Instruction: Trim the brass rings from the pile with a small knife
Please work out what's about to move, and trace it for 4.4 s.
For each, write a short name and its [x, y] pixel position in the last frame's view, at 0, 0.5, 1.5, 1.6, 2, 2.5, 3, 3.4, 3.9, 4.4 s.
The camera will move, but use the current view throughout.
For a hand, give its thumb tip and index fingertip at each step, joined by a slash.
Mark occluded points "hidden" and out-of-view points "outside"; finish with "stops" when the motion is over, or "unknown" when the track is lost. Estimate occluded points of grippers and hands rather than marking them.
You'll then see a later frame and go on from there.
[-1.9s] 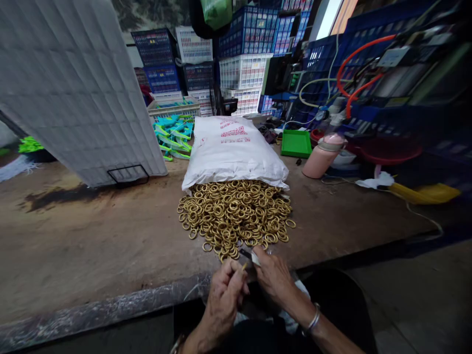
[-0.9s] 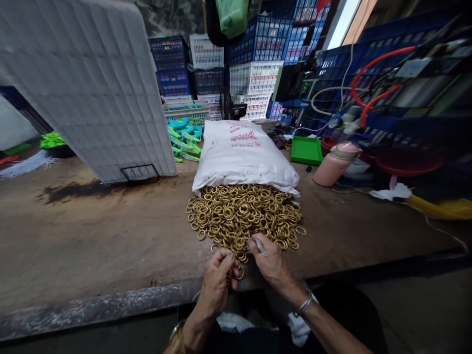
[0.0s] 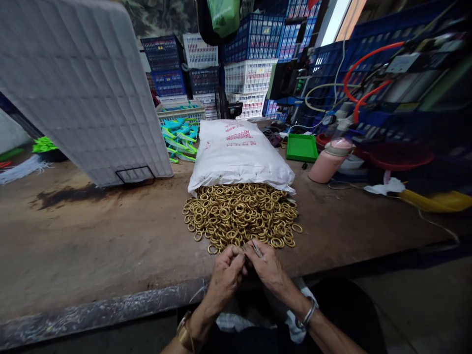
small knife with taped handle: [256, 250] [251, 258] [254, 252] [254, 252] [258, 253] [257, 254] [256, 253] [254, 255] stops
bunch of brass rings: hidden hidden hidden hidden [223, 265] [224, 266] [224, 266] [225, 266] [226, 272] [227, 279]
left hand: [246, 253]/[245, 260] [242, 250]/[240, 258] [236, 257]/[239, 263] [236, 255]/[237, 263] [237, 256]/[231, 258] [236, 256]/[235, 259] [238, 255]/[238, 263] [237, 255]/[236, 259] [240, 258]/[238, 267] [238, 255]/[234, 261]
right hand: [245, 245]/[250, 258] [255, 263]/[247, 263] [243, 252]/[244, 269] [241, 254]/[243, 267] [245, 250]/[247, 258] [244, 250]/[245, 257] [242, 251]/[243, 258] [240, 252]/[243, 261] [246, 258]/[251, 266] [237, 253]/[240, 258]

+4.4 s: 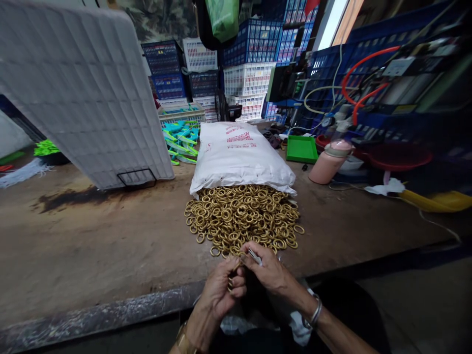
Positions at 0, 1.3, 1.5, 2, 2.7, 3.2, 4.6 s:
small knife with taped handle: [254, 257] [257, 251] [252, 263] [239, 268] [255, 256] [257, 251] [253, 254]
bunch of brass rings: [231, 281] [207, 274] [197, 265] [203, 271] [217, 282] hidden hidden
left hand: [241, 257]/[237, 263] [215, 254]/[215, 258] [200, 250]/[200, 247] [205, 251]/[205, 256] [225, 261]/[225, 258] [241, 267]/[248, 262] [243, 261]/[242, 271]
right hand: [240, 255]/[243, 260] [263, 256]/[256, 255] [254, 266]/[246, 264] [242, 271]/[239, 264] [245, 255]/[248, 260] [246, 265]/[245, 261] [242, 253]/[245, 268]

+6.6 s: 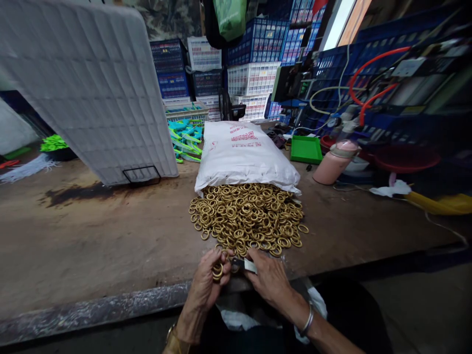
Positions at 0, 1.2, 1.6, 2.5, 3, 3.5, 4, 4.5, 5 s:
small knife with taped handle: [248, 265] [265, 249] [262, 249] [265, 249] [274, 254] [275, 256] [264, 265] [270, 262] [266, 267]
bunch of brass rings: [218, 270] [214, 271] [231, 269] hidden hidden hidden hidden hidden hidden
brass ring: hidden [253, 256] [249, 259] [253, 260] [261, 261] [260, 259] [260, 263] [259, 261] [257, 266]
left hand: [221, 249]/[224, 258] [218, 256]/[216, 258] [246, 264]/[246, 252] [253, 259]/[256, 270] [265, 259]/[265, 272] [259, 258]/[259, 267] [262, 262]/[258, 272] [256, 263]/[254, 271] [261, 270]/[258, 279]
right hand: [250, 269]/[247, 263] [253, 249]/[261, 256] [248, 251]/[256, 257] [253, 248]/[255, 266] [259, 250]/[262, 266] [266, 253]/[265, 265] [270, 273]/[261, 266] [280, 272]/[264, 263] [277, 275]/[264, 270]

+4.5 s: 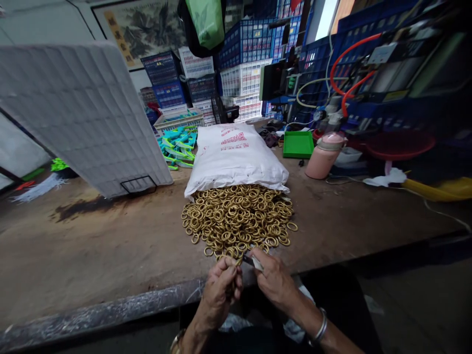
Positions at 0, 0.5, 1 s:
small knife with taped handle: [255, 263] [251, 267] [278, 256]
left hand: [235, 264]/[235, 272] [237, 270]/[237, 280] [260, 304]/[257, 313]
right hand: [264, 271]/[249, 263] [262, 275]/[250, 270] [279, 259]/[268, 251]

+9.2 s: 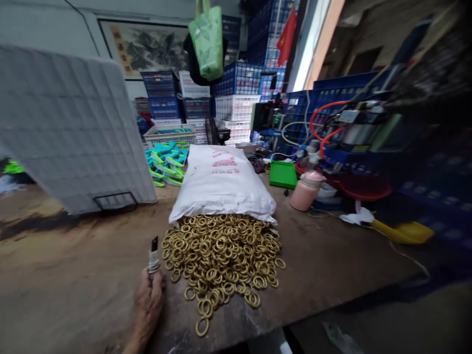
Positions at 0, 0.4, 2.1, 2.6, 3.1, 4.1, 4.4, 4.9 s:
small knife with taped handle: [153, 260] [154, 260] [154, 258] [155, 259] [159, 273] [231, 307] [249, 316] [243, 312]
left hand: [159, 273]/[159, 271] [158, 273]/[160, 270] [157, 273]/[160, 271] [158, 272]/[160, 271] [169, 287]/[172, 286] [201, 338]/[207, 330] [200, 332]/[206, 334] [196, 324]/[197, 332]

